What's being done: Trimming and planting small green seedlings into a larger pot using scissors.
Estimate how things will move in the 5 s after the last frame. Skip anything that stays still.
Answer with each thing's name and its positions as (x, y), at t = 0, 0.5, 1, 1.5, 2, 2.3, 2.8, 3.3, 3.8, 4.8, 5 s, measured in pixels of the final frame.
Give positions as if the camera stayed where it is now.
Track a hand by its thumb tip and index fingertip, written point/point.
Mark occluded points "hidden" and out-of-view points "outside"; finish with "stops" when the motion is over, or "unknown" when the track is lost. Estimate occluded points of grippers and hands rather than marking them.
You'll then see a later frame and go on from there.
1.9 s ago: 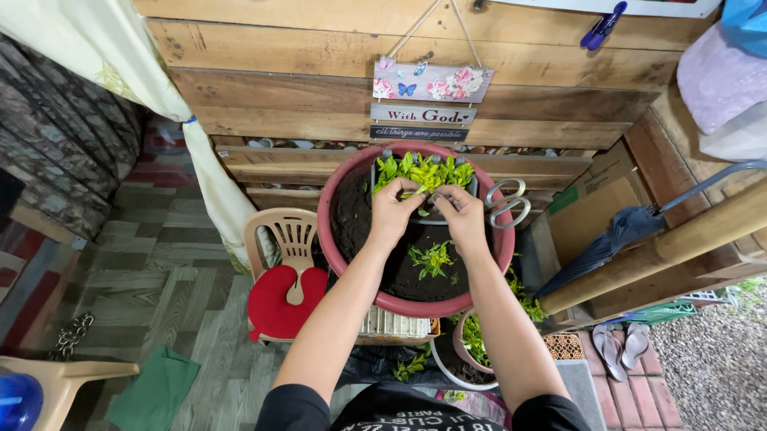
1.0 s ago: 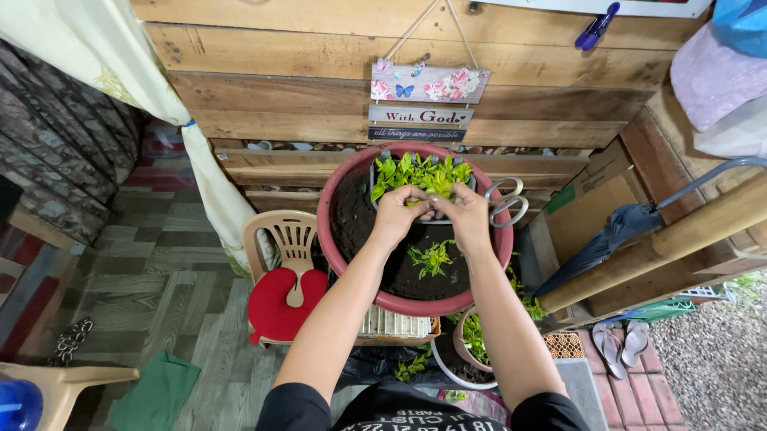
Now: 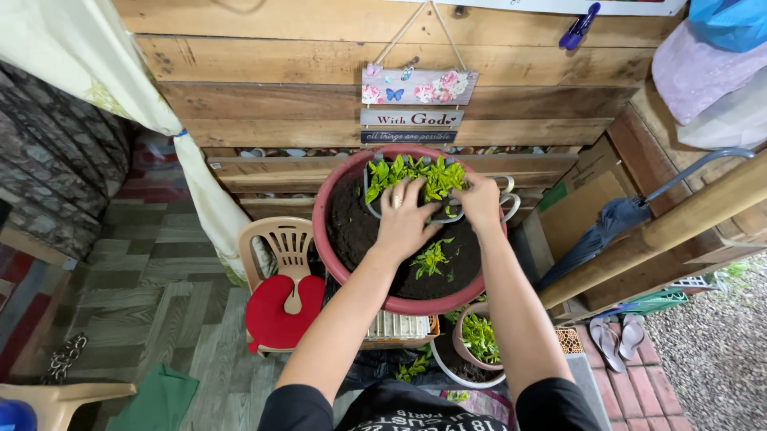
left hand: (438, 226)/(435, 206) (443, 236)/(432, 198) (443, 236)/(432, 202) (443, 237)/(431, 203) (442, 207)/(434, 200) (438, 210)/(434, 206) (439, 211)/(435, 207) (430, 209)/(427, 206) (430, 226)/(433, 208) stops
right hand: (451, 189)/(454, 178) (452, 196)/(452, 182) (457, 200)/(445, 189) (454, 194)/(457, 180) (448, 202)/(446, 179) (447, 201)/(446, 181) (449, 201)/(449, 184) (441, 205)/(440, 191) (457, 196)/(455, 180) (454, 204)/(444, 197) (450, 207)/(445, 190)

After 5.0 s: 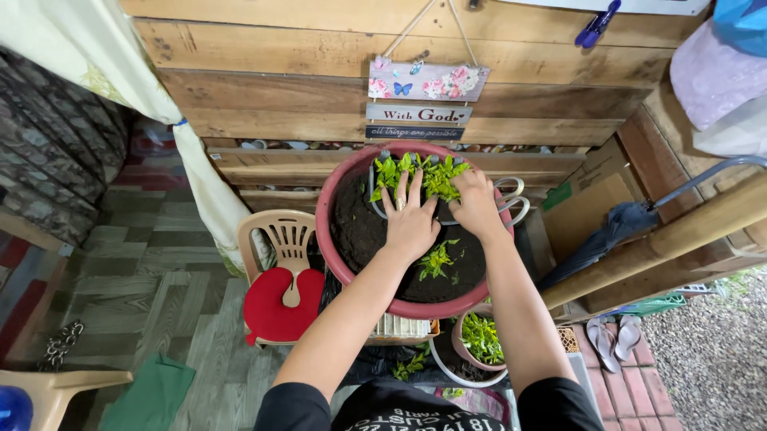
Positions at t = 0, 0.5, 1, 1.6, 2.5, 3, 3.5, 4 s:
left hand: (434, 225)/(434, 202) (435, 229)/(434, 205) (435, 229)/(433, 207) (453, 240)/(443, 207) (446, 224)/(444, 200) (446, 227)/(444, 202) (447, 229)/(442, 194) (443, 234)/(451, 203)
right hand: (455, 204)/(450, 186) (461, 200)/(451, 192) (470, 195)/(464, 174) (469, 229)/(459, 216) (477, 224)/(467, 199) (476, 222)/(462, 199) (476, 213)/(472, 181) (479, 218)/(474, 193)

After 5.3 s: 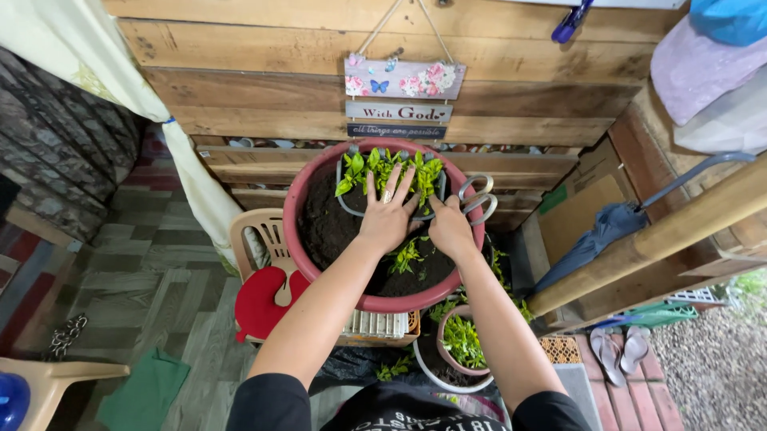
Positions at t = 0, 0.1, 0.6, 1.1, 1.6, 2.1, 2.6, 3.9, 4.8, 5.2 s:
small yellow-green seedling: (407, 254) (407, 254) (407, 254) (407, 254) (397, 255) (418, 237) (418, 233) (414, 210) (360, 192) (351, 186)
left hand: (420, 227)/(418, 195) (420, 227)/(418, 195) (411, 228)/(416, 210) (388, 200)/(390, 188) (361, 182)/(354, 168) (408, 234)/(398, 232) (406, 223)/(409, 226) (401, 206)/(402, 203) (338, 205)/(324, 196) (339, 206)/(325, 195)
right hand: (440, 221)/(433, 196) (440, 221)/(433, 195) (444, 223)/(428, 206) (441, 226)/(426, 209) (406, 266)/(404, 256) (417, 227)/(419, 223) (422, 222)/(422, 216) (422, 213)/(421, 203) (363, 189)/(363, 185) (356, 189)/(356, 182)

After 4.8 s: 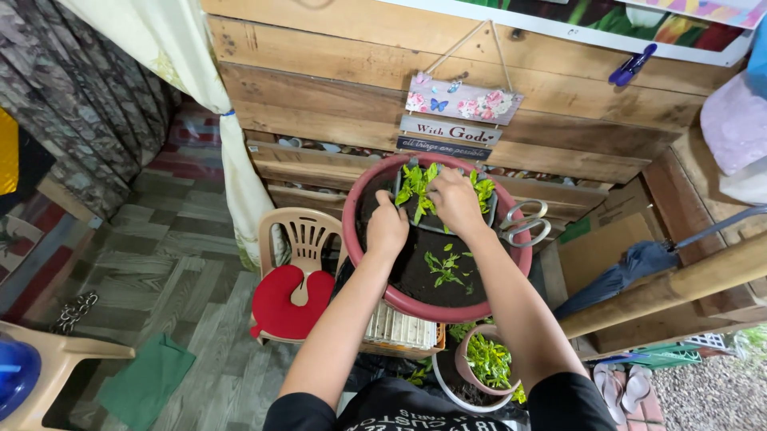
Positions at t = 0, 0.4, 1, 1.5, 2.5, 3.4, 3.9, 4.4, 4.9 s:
thin dark green seedling: (445, 269) (445, 269) (445, 269) (445, 269) (445, 269) (445, 269) (445, 269) (448, 245) (458, 251)
left hand: (401, 208)/(387, 198) (400, 209)/(387, 197) (400, 208)/(388, 196) (408, 206)/(389, 197) (413, 212)/(412, 203) (412, 212)/(413, 201) (411, 212)/(415, 201) (423, 211)/(427, 204) (453, 245)/(461, 235)
right hand: (430, 196)/(431, 191) (421, 194)/(422, 188) (420, 200)/(419, 195) (441, 224)/(418, 217) (438, 223)/(421, 206) (437, 226)/(417, 217) (452, 222)/(442, 213) (453, 252)/(452, 245) (464, 247)/(461, 241)

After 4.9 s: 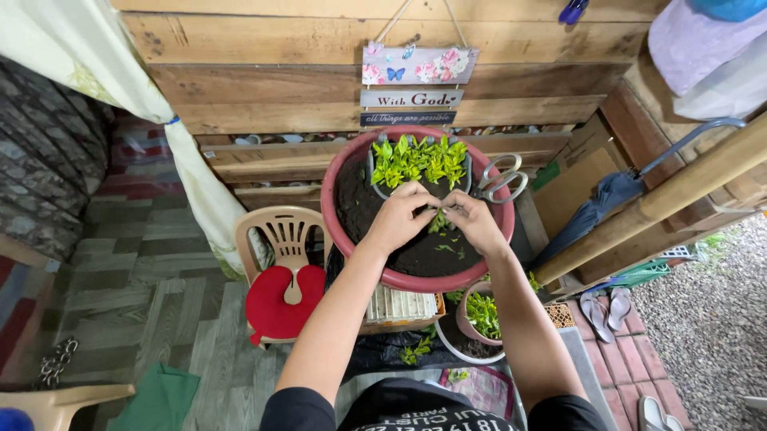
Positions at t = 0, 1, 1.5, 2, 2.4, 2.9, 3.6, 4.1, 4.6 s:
thin dark green seedling: (439, 220) (447, 194) (443, 197) (468, 187) (428, 157) (431, 162) (424, 168) stops
left hand: (435, 215)/(441, 204) (431, 205)/(432, 198) (428, 203)/(426, 197) (379, 184)/(382, 170) (413, 199)/(413, 181) (422, 205)/(417, 184) (427, 211)/(422, 189) stops
right hand: (445, 215)/(441, 210) (468, 187)/(463, 173) (456, 198)/(453, 196) (466, 189)/(469, 180) (429, 160)/(434, 151) (438, 170)/(436, 166) (428, 175)/(426, 171) (429, 173)/(429, 169) (429, 177)/(426, 177)

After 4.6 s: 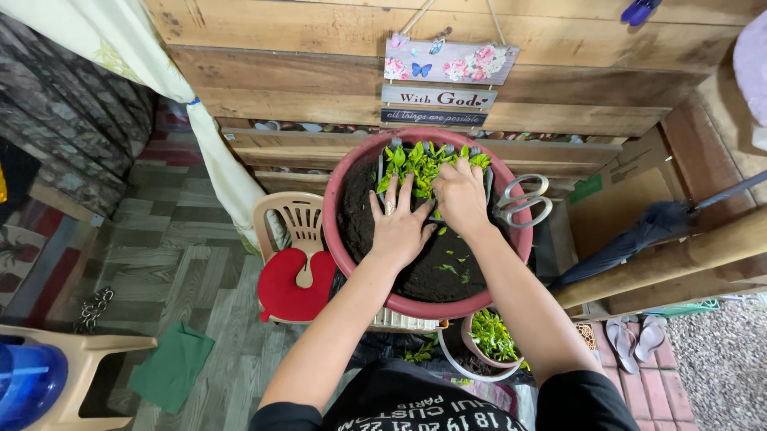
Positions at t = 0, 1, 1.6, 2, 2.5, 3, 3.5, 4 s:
left hand: (433, 230)/(431, 202) (366, 206)/(366, 174) (381, 216)/(376, 177) (411, 228)/(404, 181) (424, 236)/(431, 190) (433, 218)/(451, 190) (449, 201)/(458, 186) (460, 203)/(468, 184)
right hand: (440, 190)/(436, 190) (358, 194)/(362, 186) (365, 185)/(366, 183) (444, 211)/(435, 196) (458, 218)/(460, 188) (496, 215)/(485, 199) (489, 218)/(477, 193) (489, 213)/(480, 183)

